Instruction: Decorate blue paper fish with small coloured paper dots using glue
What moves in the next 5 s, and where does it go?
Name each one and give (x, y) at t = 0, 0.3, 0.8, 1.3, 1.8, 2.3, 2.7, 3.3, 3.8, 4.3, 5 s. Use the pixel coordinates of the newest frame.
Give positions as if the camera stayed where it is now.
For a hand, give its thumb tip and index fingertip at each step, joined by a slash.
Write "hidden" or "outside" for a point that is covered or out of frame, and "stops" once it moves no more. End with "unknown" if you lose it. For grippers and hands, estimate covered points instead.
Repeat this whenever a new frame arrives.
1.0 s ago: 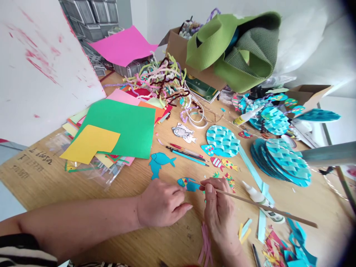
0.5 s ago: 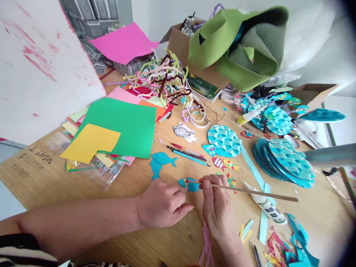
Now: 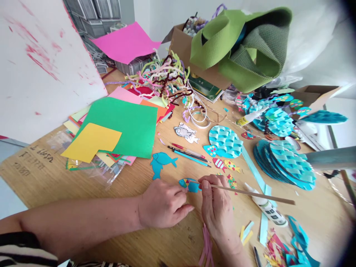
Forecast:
long thin wooden stick: (243, 192) (241, 192) (240, 193) (239, 195) (239, 204) (245, 214) (287, 220) (301, 210) (298, 209) (297, 210) (283, 202)
right hand: (204, 184)/(198, 187) (203, 183)/(197, 187) (202, 184)/(196, 187) (202, 185)/(196, 187) (200, 187)/(195, 188) (200, 189)/(196, 189) (245, 194)/(231, 192) (260, 192)/(244, 194) (256, 191)/(240, 194) (260, 192)/(243, 193) (253, 189)/(240, 194)

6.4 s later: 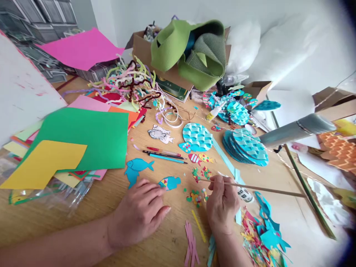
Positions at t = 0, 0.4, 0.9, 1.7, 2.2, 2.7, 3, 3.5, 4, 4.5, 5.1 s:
long thin wooden stick: (252, 188) (242, 180) (247, 197) (217, 191) (215, 191) (215, 192) (214, 192) (214, 193) (217, 192) (249, 199) (237, 193)
small green paper dot: hidden hidden (184, 176) (167, 180) (166, 180) (165, 180) (165, 180) (165, 180) (165, 179) hidden hidden
right hand: (219, 178)/(210, 184) (215, 175)/(209, 182) (205, 181)/(196, 183) (181, 184)/(176, 187) (180, 183)/(175, 187) (180, 183)/(175, 187) (180, 183)/(174, 187) (179, 183)/(174, 186) (181, 184)/(175, 186) (222, 183)/(209, 183) (207, 185)/(198, 192)

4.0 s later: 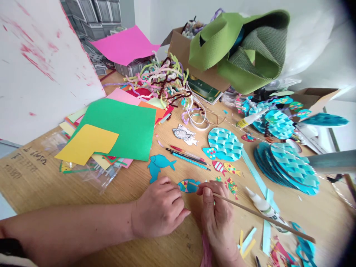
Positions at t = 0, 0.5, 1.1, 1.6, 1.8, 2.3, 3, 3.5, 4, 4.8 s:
long thin wooden stick: (251, 211) (300, 232) (279, 220) (310, 239) (335, 241) (312, 223) (305, 221) (305, 220) (290, 219) (320, 231)
left hand: (189, 210)/(178, 210) (189, 210)/(181, 210) (188, 209)/(179, 211) (188, 209)/(182, 210) (187, 209)/(182, 212) (186, 207)/(186, 207) (186, 206)/(185, 205) (184, 204)/(185, 200) (183, 202)/(183, 199) (183, 203)/(182, 201)
right hand: (205, 191)/(198, 191) (261, 203)/(241, 198) (238, 200)/(225, 205) (252, 207)/(232, 205) (276, 209)/(250, 207) (272, 202)/(249, 202) (274, 203)/(250, 204) (273, 204)/(249, 203) (271, 200)/(251, 190) (279, 206)/(252, 197)

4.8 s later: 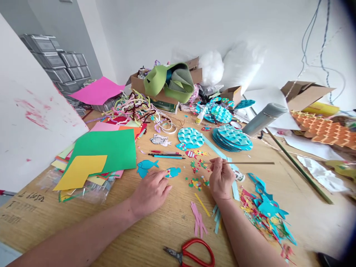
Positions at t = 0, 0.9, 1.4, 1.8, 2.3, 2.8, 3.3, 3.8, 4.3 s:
long thin wooden stick: (239, 163) (227, 160) (220, 162) (232, 163) (221, 159) (217, 159) (214, 158) (217, 165) (196, 165)
left hand: (169, 186)/(168, 186) (169, 185)/(169, 186) (170, 186)/(170, 187) (170, 185)/(170, 186) (169, 185)/(170, 186) (170, 186)/(170, 186) (170, 186)/(170, 187) (171, 187)/(170, 187) (173, 192)/(170, 192)
right hand: (219, 159)/(210, 163) (210, 159)/(203, 164) (205, 160)/(199, 165) (211, 160)/(204, 163) (208, 160)/(204, 170) (204, 161)/(201, 170) (200, 162)/(198, 170) (198, 166)/(193, 170) (181, 169)/(179, 174)

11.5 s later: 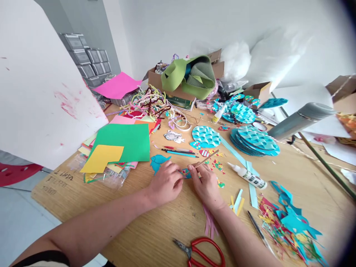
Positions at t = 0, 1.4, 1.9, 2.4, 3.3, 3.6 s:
long thin wooden stick: (202, 162) (204, 162) (242, 161) (264, 162) (269, 166) (266, 164)
left hand: (182, 179)/(184, 181) (185, 171)/(185, 162) (184, 173)/(184, 161) (179, 165)/(184, 159) (180, 165)/(183, 160) (181, 165)/(183, 162)
right hand: (189, 167)/(189, 174) (192, 167)/(191, 174) (220, 161)/(210, 168) (243, 160)/(230, 166) stops

